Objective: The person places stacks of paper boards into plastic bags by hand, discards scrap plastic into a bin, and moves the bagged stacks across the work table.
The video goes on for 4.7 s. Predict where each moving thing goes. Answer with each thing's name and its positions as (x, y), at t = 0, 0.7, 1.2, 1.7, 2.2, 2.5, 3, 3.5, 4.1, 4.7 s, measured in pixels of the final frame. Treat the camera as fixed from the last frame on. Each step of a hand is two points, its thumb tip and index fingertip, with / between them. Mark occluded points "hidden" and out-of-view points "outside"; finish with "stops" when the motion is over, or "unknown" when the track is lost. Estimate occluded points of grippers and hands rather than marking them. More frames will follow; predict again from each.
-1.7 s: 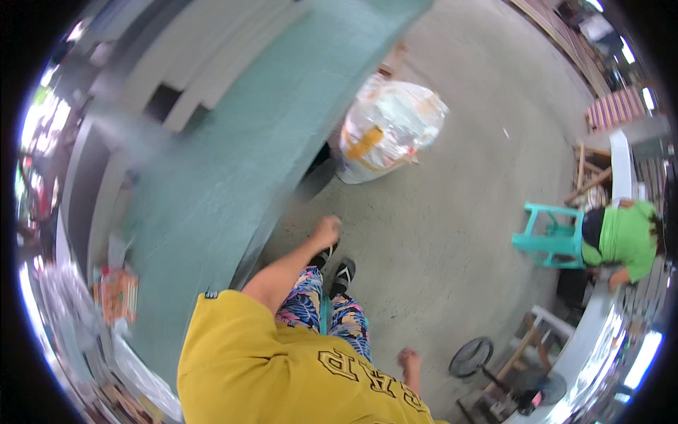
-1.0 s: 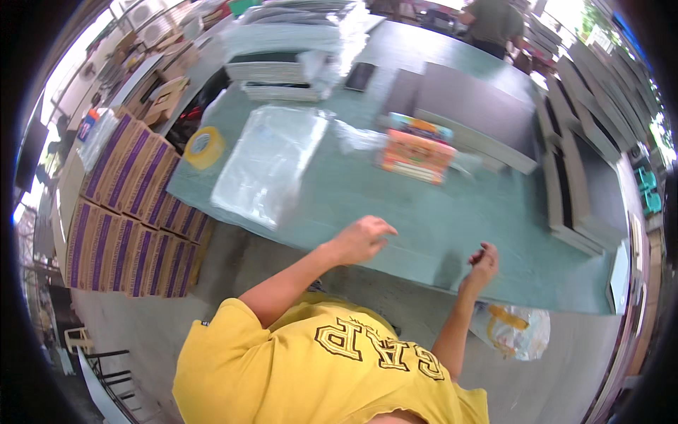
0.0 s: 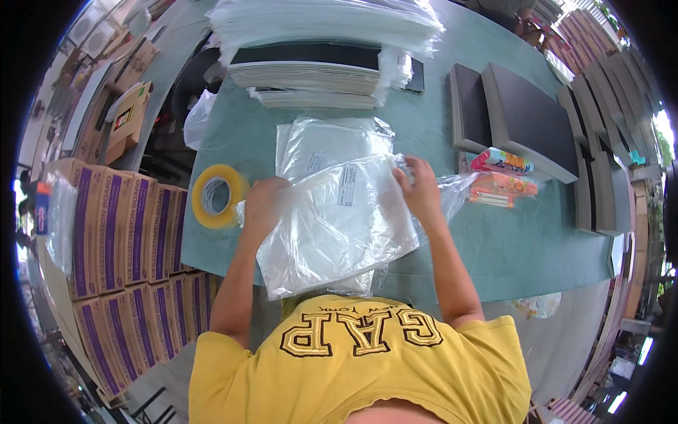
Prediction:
stack of folded translucent plastic bags: (337, 225) (333, 219) (335, 213) (413, 230) (455, 241) (468, 239) stops
clear plastic wrapper: (334, 225) (330, 219) (326, 215) (276, 213) (290, 218) (297, 222) (296, 229) (310, 238) (341, 228) (509, 345)
small white paper label: (347, 184) (363, 184) (376, 184) (328, 188) (357, 212) (375, 227) (361, 212) (355, 209) hidden hidden
left hand: (284, 196)/(288, 190) (258, 219)/(249, 205) (246, 215)/(242, 217) (217, 184)/(211, 176) (317, 208)/(315, 204) (321, 216)/(319, 205) (331, 222)/(331, 218) (332, 217)/(329, 217) (292, 213)/(287, 206) (508, 308)/(516, 286)
right hand: (392, 178)/(399, 170) (407, 217)/(421, 206) (419, 215)/(417, 204) (470, 250)/(478, 244) (499, 254)/(508, 246) (369, 229)/(372, 220) (346, 215)/(353, 203) (388, 241)/(387, 229) (373, 245)/(371, 240) (504, 319)/(520, 303)

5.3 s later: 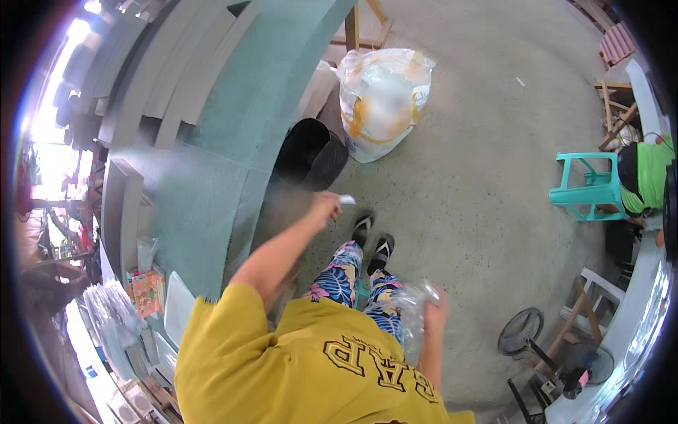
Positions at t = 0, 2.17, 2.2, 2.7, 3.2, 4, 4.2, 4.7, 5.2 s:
clear plastic wrapper: (411, 305) outside outside outside (212, 423) hidden hidden hidden hidden
white plastic trash bag: (176, 379) (176, 379) (176, 379) (176, 379) (184, 356) (171, 376) (162, 380) (186, 364) (180, 378)
left hand: (334, 202)/(338, 199) outside outside outside outside/(211, 423) (167, 378)/(165, 374) (162, 391)/(161, 388) (222, 414)/(222, 411) outside
right hand: (425, 307)/(433, 287) outside outside (180, 410)/(181, 409) (180, 356)/(178, 353) (163, 368)/(156, 365) (156, 368)/(151, 364) (179, 361)/(176, 357) (235, 420)/(238, 416)

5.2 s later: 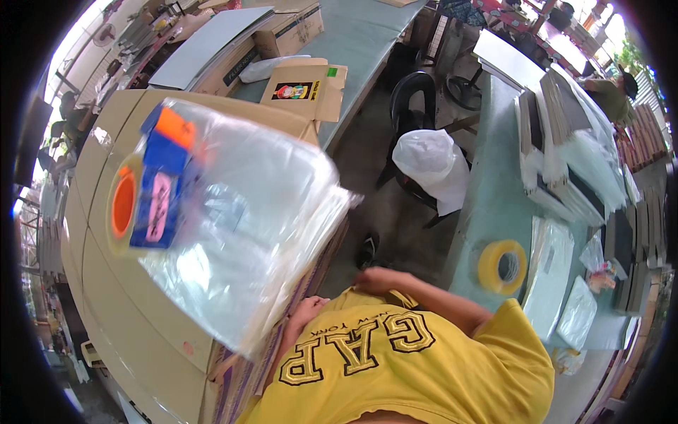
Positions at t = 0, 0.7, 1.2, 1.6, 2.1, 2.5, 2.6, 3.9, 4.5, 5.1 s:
stack of folded translucent plastic bags: (576, 313) (576, 313) (576, 313) (576, 313) (576, 313) (576, 313) (576, 313) (576, 313) (565, 308) (562, 315)
teal plastic stool: hidden (445, 397) (445, 397) (445, 397) (445, 397) (445, 397) (445, 397) (522, 385) (562, 377) (562, 377)
left hand: (326, 303)/(325, 306) (334, 363)/(334, 359) (380, 384)/(379, 379) (421, 394)/(411, 392) (453, 374)/(447, 369) (449, 382)/(450, 373) (448, 380)/(450, 370) (513, 380)/(514, 374) (567, 294)/(574, 281) (564, 302)/(568, 287)
right hand: (356, 285)/(358, 283) (386, 389)/(382, 383) (393, 409)/(391, 405) outside outside outside/(383, 419) (392, 422)/(380, 417) (491, 398)/(496, 405) (528, 363)/(530, 359) (556, 340)/(559, 334)

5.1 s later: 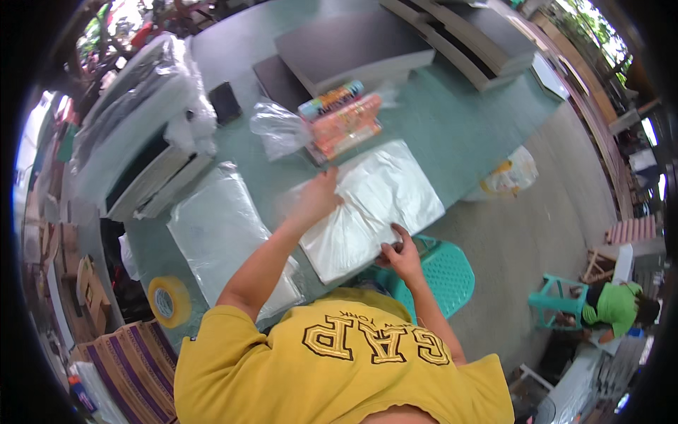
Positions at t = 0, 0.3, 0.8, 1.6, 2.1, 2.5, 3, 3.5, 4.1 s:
stack of folded translucent plastic bags: (366, 210) (364, 210) (365, 207) (393, 223) (397, 223) (397, 223) (390, 222) (398, 230) (399, 231)
left hand: (341, 201)/(333, 180) (339, 203)/(334, 186) (406, 257)/(420, 229) (343, 201)/(326, 174) (383, 213)/(379, 193) (367, 202)/(360, 184) (336, 193)/(319, 177) (322, 193)/(314, 186) (320, 196)/(314, 196)
right hand: (384, 248)/(392, 229) (382, 239)/(390, 221) (419, 219)/(409, 212) (454, 269)/(451, 260) (464, 258)/(457, 247) (461, 258)/(455, 255) (463, 265)/(461, 262) (455, 272)/(459, 254) (456, 280)/(459, 254)

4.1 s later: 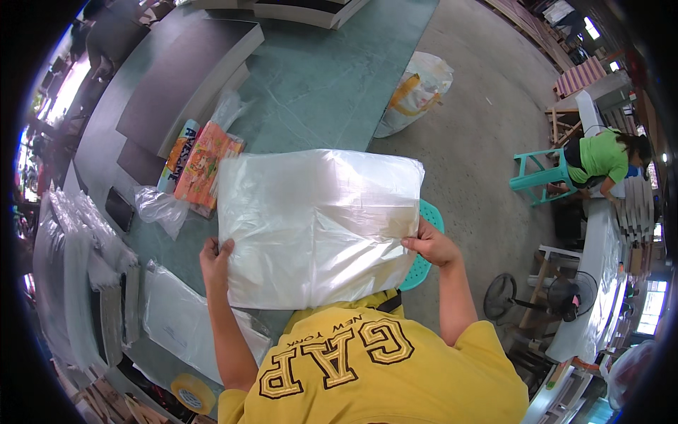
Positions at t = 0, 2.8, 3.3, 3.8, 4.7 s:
stack of folded translucent plastic bags: (318, 228) hidden (295, 154) (182, 180) (211, 199)
orange and blue printed holder with plastic strips: (201, 164) (201, 157) (207, 187) hidden hidden
left hand: (229, 242)/(226, 245) (199, 178)/(187, 162) (210, 209)/(183, 192) (167, 261)/(153, 248) (223, 218)/(212, 197)

